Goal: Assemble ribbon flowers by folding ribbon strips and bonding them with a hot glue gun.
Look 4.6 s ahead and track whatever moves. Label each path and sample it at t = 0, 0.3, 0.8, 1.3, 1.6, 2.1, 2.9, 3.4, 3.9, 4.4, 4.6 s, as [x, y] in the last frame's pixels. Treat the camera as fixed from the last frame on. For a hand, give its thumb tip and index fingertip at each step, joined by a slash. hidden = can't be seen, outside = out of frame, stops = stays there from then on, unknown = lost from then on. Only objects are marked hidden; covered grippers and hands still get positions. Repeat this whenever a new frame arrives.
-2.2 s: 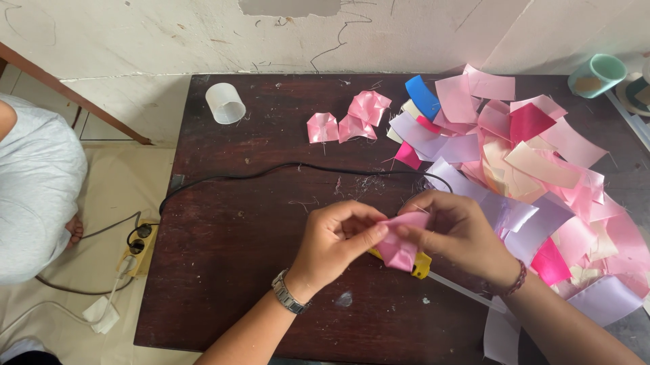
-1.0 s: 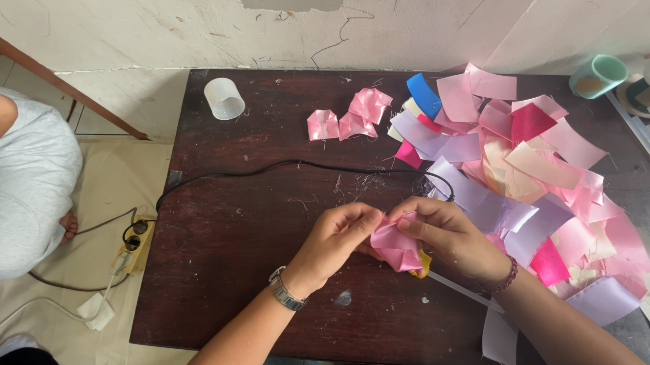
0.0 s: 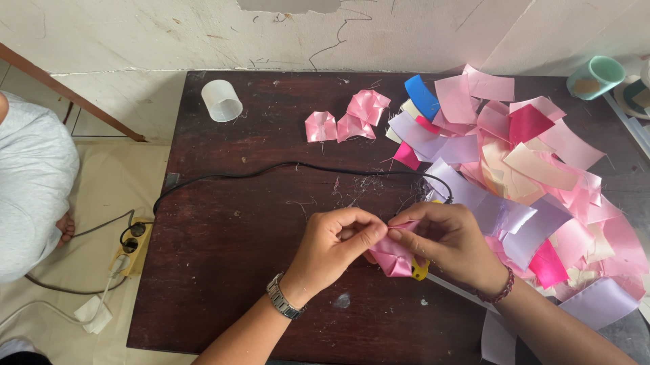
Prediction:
folded pink satin ribbon petal: [394, 251] [393, 252] [395, 251] [394, 254] [393, 254] [348, 224] [348, 214] [360, 221] stops
yellow hot glue gun: [416, 266] [416, 266] [416, 266] [416, 266] [416, 266] [403, 251] [485, 208] [455, 228] [453, 227] [448, 238] [444, 247]
left hand: [381, 226]/[386, 228] [387, 230]/[388, 224] [382, 234]/[382, 228] [385, 236]/[385, 228] [387, 243]/[386, 237] [342, 209]/[338, 205] [336, 206]/[334, 201] [348, 213]/[347, 208] stops
right hand: [390, 236]/[387, 226] [390, 236]/[389, 226] [395, 235]/[393, 224] [393, 234]/[392, 226] [392, 235]/[388, 235] [429, 245]/[389, 228] [482, 229]/[452, 207] [444, 251]/[433, 229] [443, 252]/[431, 226] [432, 259]/[430, 233] [426, 258]/[428, 227]

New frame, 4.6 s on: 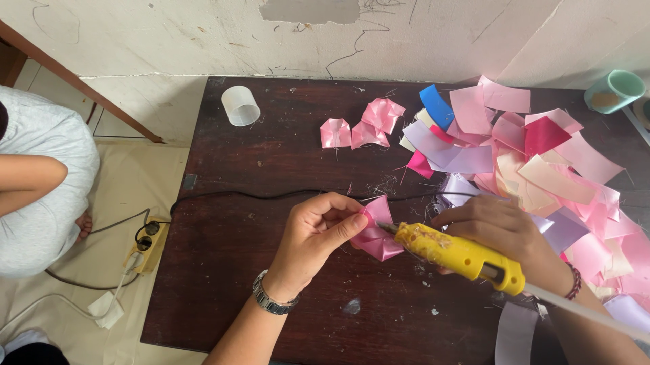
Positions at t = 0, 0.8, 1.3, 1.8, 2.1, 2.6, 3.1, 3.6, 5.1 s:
folded pink satin ribbon petal: [377, 230] [373, 230] [375, 230] [375, 231] [375, 233] [372, 232] [395, 245] [395, 245] [392, 240]
yellow hot glue gun: [458, 257] [455, 267] [470, 260] [457, 249] [459, 242] [414, 271] [421, 275] stops
left hand: [365, 221]/[365, 217] [364, 220]/[363, 214] [359, 222]/[359, 216] [358, 224]/[358, 218] [360, 224]/[357, 219] [363, 220]/[360, 216] [388, 238]/[384, 233] [388, 236]/[384, 231] [385, 226]/[384, 222]
right hand: [439, 267]/[442, 236] [471, 233]/[460, 235] [484, 227]/[475, 225] [474, 226]/[461, 222] [459, 227]/[459, 222] [435, 266]/[401, 248] [390, 248]/[394, 240] [391, 240]/[400, 249] [408, 240]/[403, 208]

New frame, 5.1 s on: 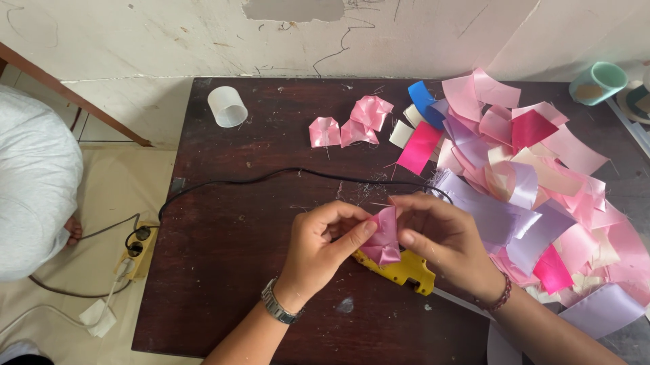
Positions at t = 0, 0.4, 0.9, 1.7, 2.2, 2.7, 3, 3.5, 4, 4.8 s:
folded pink satin ribbon petal: [382, 237] [387, 244] [388, 237] [387, 247] [385, 255] [392, 253] [391, 260] [386, 262] [407, 211] [389, 222]
left hand: [374, 223]/[373, 220] [382, 228]/[382, 224] [384, 229]/[387, 219] [383, 233]/[385, 217] [378, 234]/[380, 226] [379, 243]/[384, 243] [383, 242]/[387, 245] [383, 243]/[379, 232] [379, 236]/[380, 207] [392, 245]/[387, 224]
right hand: [398, 236]/[392, 205] [388, 242]/[390, 211] [386, 239]/[389, 204] [390, 238]/[389, 226] [399, 233]/[391, 230] [410, 226]/[406, 227] [393, 241]/[387, 240] [390, 247]/[385, 241] [432, 197]/[428, 193] [410, 216]/[408, 204]

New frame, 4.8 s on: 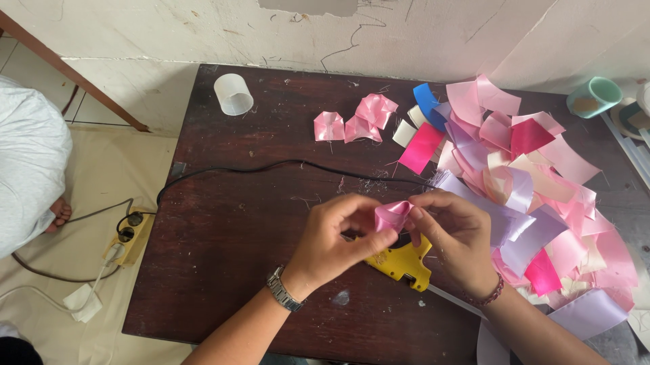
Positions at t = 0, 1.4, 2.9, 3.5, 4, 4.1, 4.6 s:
folded pink satin ribbon petal: [392, 217] [375, 249] [379, 250] [372, 249] [363, 231] [356, 224] [356, 222]
yellow hot glue gun: [403, 263] [403, 263] [403, 263] [403, 263] [407, 259] [415, 258] [461, 242]
left hand: [395, 238]/[390, 218] [383, 233]/[380, 227] [375, 233]/[379, 225] [375, 230]/[376, 227] [355, 211]/[360, 206] [344, 205]/[349, 199] [345, 203]/[348, 196]
right hand: [412, 212]/[410, 201] [387, 238]/[386, 229] [394, 239]/[389, 234] [421, 251]/[396, 218] [428, 250]/[390, 238] [440, 254]/[402, 243] [450, 250]/[436, 235]

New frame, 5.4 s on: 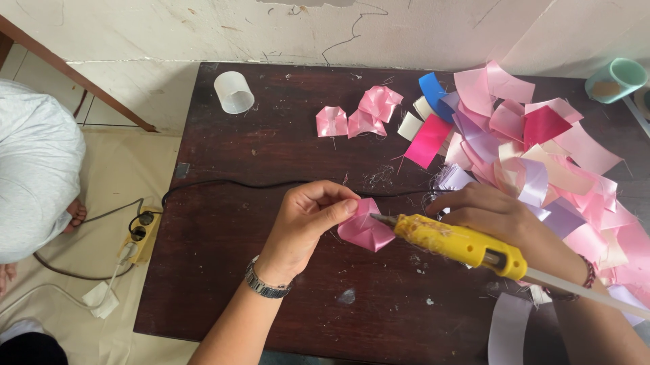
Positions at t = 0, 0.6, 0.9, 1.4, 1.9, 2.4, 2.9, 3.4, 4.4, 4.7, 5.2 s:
folded pink satin ribbon petal: [366, 226] [368, 231] [368, 231] [365, 231] [363, 230] [363, 230] [366, 230] [366, 228] [353, 213] [371, 226] [383, 242]
yellow hot glue gun: [457, 243] [455, 247] [455, 248] [455, 251] [455, 250] [457, 251] [455, 256] [455, 253] [433, 253] [423, 263] [423, 263]
left hand: [355, 206]/[357, 203] [359, 210]/[363, 207] [358, 209]/[362, 206] [357, 209]/[361, 204] [357, 208]/[361, 205] [358, 206]/[361, 206] [361, 209]/[363, 205] [361, 209]/[360, 206] [340, 196]/[341, 191] [364, 212]/[365, 205] [387, 223]/[386, 217]
right hand: [452, 240]/[441, 233] [450, 241]/[440, 232] [448, 242]/[442, 236] [451, 241]/[446, 237] [455, 237]/[453, 236] [457, 244]/[462, 238] [451, 245]/[456, 241] [456, 239]/[462, 240] [463, 233]/[418, 222] [449, 236]/[414, 212] [397, 231]/[387, 227]

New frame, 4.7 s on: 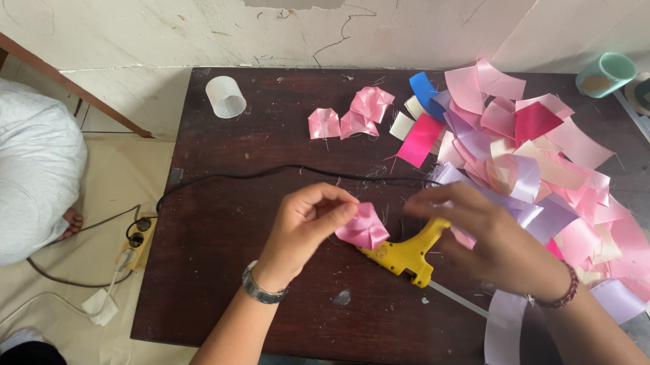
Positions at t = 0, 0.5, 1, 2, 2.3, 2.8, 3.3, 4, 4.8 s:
folded pink satin ribbon petal: [363, 226] [375, 242] [378, 245] [379, 252] [378, 250] [388, 251] [385, 248] [377, 218] [384, 230]
left hand: [355, 213]/[356, 205] [378, 223]/[377, 217] [380, 227]/[377, 219] [379, 232]/[379, 226] [376, 233]/[377, 225] [384, 236]/[383, 222] [381, 230]/[383, 229] [384, 234]/[383, 219] [378, 233]/[377, 211]
right hand: [441, 234]/[405, 211] [390, 230]/[380, 227] [390, 227]/[382, 228] [387, 238]/[380, 234] [408, 222]/[389, 225] [395, 239]/[392, 236] [391, 239]/[388, 243] [394, 228]/[389, 222] [398, 231]/[397, 224]

